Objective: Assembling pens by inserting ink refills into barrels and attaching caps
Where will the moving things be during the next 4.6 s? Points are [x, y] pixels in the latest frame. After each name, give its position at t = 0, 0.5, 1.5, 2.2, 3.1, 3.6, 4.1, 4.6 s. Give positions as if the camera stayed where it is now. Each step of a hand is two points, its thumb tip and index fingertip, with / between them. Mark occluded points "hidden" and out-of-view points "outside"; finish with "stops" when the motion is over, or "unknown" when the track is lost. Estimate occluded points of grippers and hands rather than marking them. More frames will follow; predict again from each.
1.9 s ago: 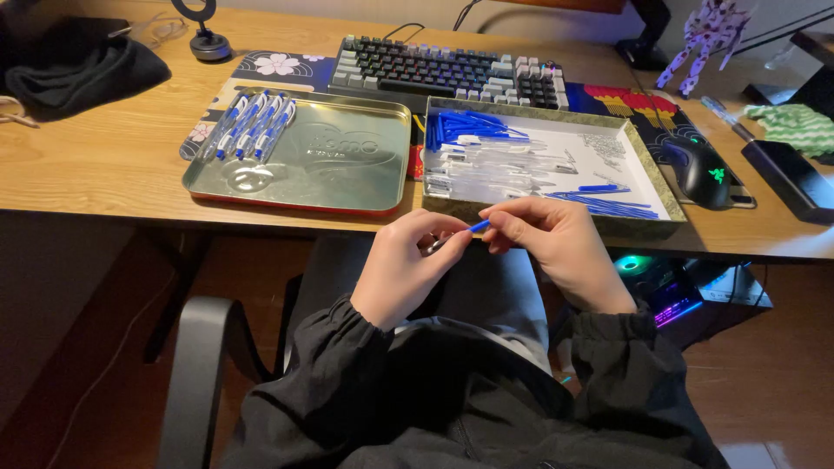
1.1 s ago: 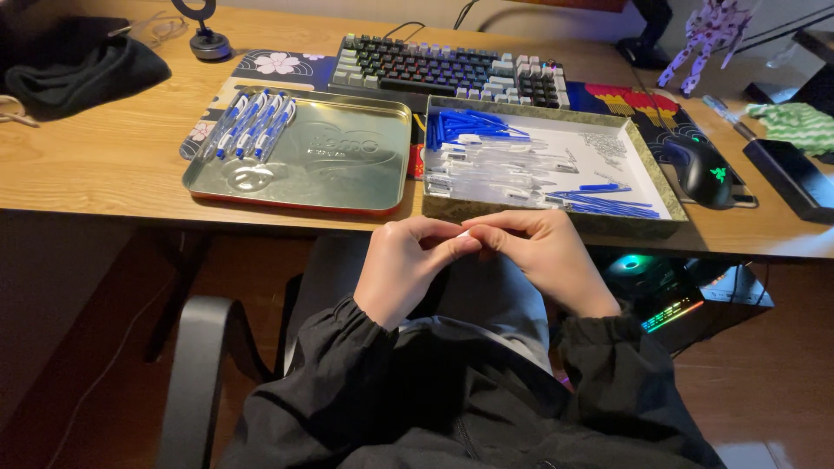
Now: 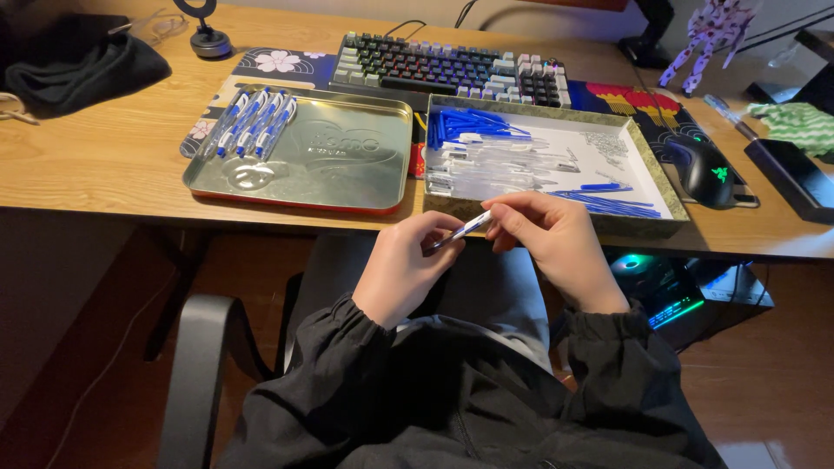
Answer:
blue and white retractable pen: [461, 232] [467, 232] [476, 237] [476, 236] [344, 172] [264, 165] [295, 158] [292, 126]
left hand: [462, 247]/[464, 225] [465, 243]/[464, 228] [476, 245]/[478, 236] [474, 245]/[474, 238] [355, 162]/[352, 148] [285, 164]/[281, 152] [278, 174]/[281, 164] [280, 146]/[276, 144]
right hand: [492, 208]/[485, 205] [508, 202]/[483, 211] [488, 236]/[473, 181] [484, 221]/[488, 164] [514, 194]/[519, 149] [502, 203]/[507, 155] [496, 206]/[501, 158] [496, 207]/[502, 156]

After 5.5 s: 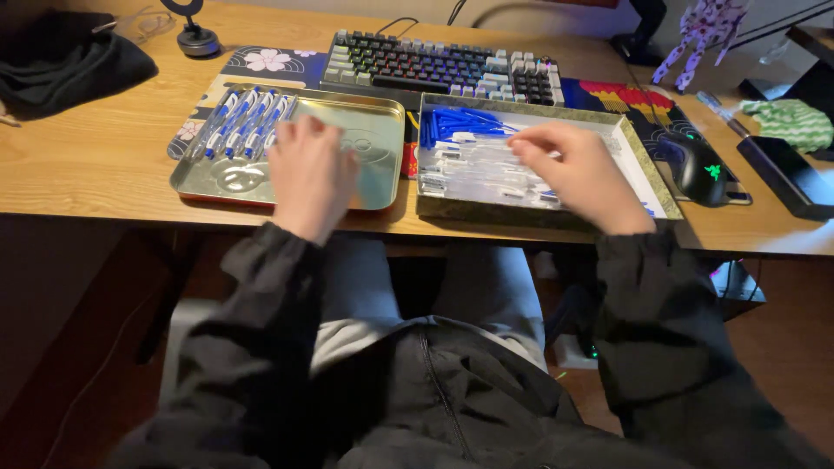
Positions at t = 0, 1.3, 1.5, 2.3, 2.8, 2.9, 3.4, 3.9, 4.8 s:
clear pen barrel with white clip: hidden [442, 143] [414, 191] [409, 183] [417, 193] [417, 193] [423, 203] [428, 204] [441, 219]
left hand: [349, 160]/[337, 143] [422, 206]/[423, 191] [428, 195]/[430, 167] [420, 197]/[427, 181] [426, 203]/[437, 196] [427, 205]/[435, 198] [434, 212]/[427, 207] [434, 215]/[432, 211] [446, 228]/[446, 224]
right hand: [516, 145]/[511, 136] [464, 158]/[461, 148] [446, 202]/[432, 195] [494, 178]/[494, 166] [494, 168]/[492, 165] [495, 168]/[492, 165] [489, 165]/[488, 163] [521, 148]/[522, 150] [601, 155]/[584, 157]

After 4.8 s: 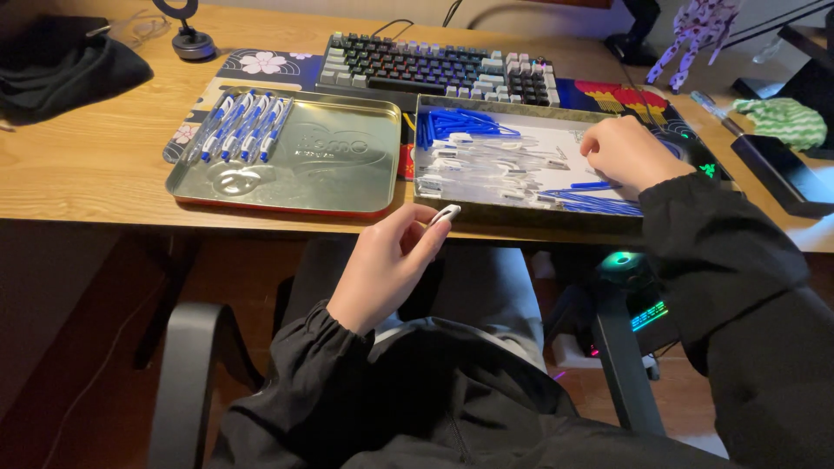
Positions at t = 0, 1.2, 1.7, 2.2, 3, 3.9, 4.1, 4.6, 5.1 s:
clear pen barrel with white clip: [439, 219] [444, 222] [446, 229] [448, 230] [451, 230] [444, 226] [439, 223] [438, 222] [451, 232]
thin blue ink refill: hidden hidden hidden hidden [617, 210] [632, 159] [604, 158] [605, 173] [544, 197]
left hand: [444, 228]/[443, 224] [448, 238]/[449, 217] [451, 240]/[452, 218] [459, 242]/[462, 222] [460, 241]/[458, 234] [452, 235]/[454, 226] [448, 233]/[449, 221] [445, 233]/[448, 222] [461, 242]/[478, 216]
right hand: [597, 154]/[581, 157] [477, 215]/[464, 191] [477, 218]/[463, 194] [474, 228]/[462, 206] [604, 213]/[604, 215] [640, 155]/[626, 146] [608, 190]/[597, 145] [644, 193]/[572, 157] [616, 168]/[523, 201]

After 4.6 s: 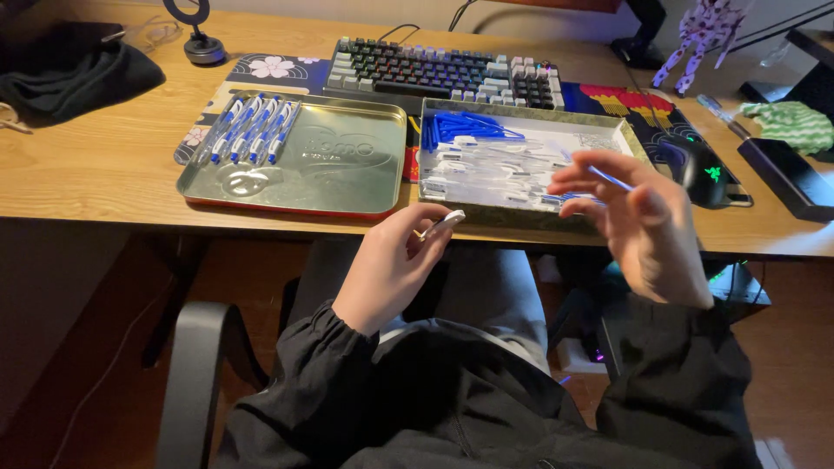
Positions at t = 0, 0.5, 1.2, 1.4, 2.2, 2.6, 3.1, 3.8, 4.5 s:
clear pen barrel with white clip: [442, 225] [455, 235] [450, 235] [452, 236] [447, 227] [440, 225] [434, 222] [439, 224] [417, 224]
thin blue ink refill: [607, 177] [547, 201] [554, 198] [538, 205] hidden hidden hidden hidden hidden
blue pen plunger cap: hidden hidden hidden hidden hidden hidden hidden [464, 49] [460, 199]
left hand: [449, 236]/[451, 225] [464, 245]/[481, 219] [459, 246]/[476, 217] [460, 245]/[479, 220] [450, 237]/[467, 202] [448, 238]/[460, 205] [440, 232]/[453, 202] [447, 229]/[461, 202] [445, 215]/[446, 208]
right hand: [646, 198]/[575, 161] [619, 173]/[526, 205] [637, 168]/[545, 199] [605, 176]/[517, 209] [525, 92]/[498, 116] [464, 116]/[469, 121] [469, 129]/[476, 127] [471, 65]/[459, 58] [477, 205]/[460, 201]

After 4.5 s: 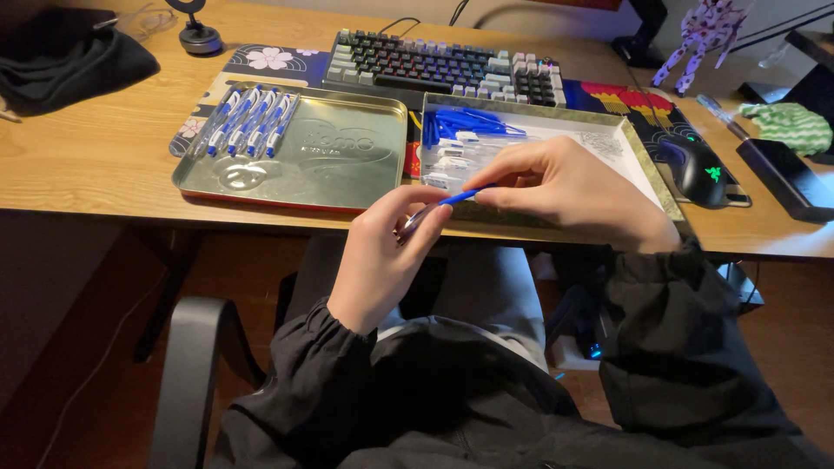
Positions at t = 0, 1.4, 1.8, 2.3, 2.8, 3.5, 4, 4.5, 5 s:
clear pen barrel with white clip: [417, 221] [438, 235] [438, 236] [439, 240] [442, 243] [454, 227] [452, 232] stops
blue pen plunger cap: [461, 197] [487, 218] [486, 217] [482, 222] [486, 219] [490, 216] [487, 223] [487, 225] hidden
left hand: [447, 212]/[447, 205] [469, 228]/[469, 216] [467, 229]/[469, 215] [469, 231]/[470, 219] [473, 238]/[474, 226] [450, 239]/[456, 220] [455, 243]/[459, 225] stops
right hand: [479, 203]/[462, 198] [508, 208]/[501, 202] [492, 217]/[493, 197] [488, 215]/[491, 206] [474, 233]/[473, 217] [505, 203]/[492, 205] [497, 215]/[484, 212] [496, 216]/[481, 216] [492, 221]/[480, 220]

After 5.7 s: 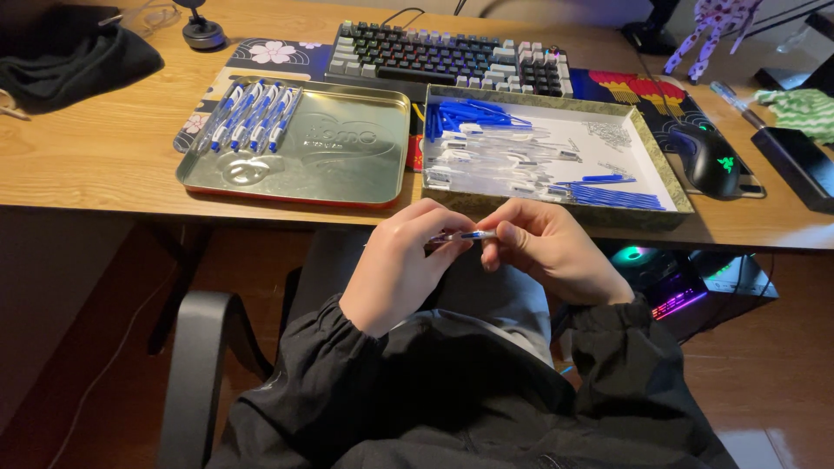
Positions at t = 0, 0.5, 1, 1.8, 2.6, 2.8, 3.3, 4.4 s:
left hand: [460, 245]/[470, 229] [461, 247]/[470, 230] [459, 248]/[470, 230] [470, 247]/[477, 230] [475, 253]/[473, 236] [472, 251]/[467, 232] [474, 242]/[465, 236] [473, 243]/[460, 236]
right hand: [498, 227]/[484, 227] [495, 228]/[483, 226] [494, 229]/[481, 228] [506, 225]/[482, 225] [505, 211]/[476, 226] stops

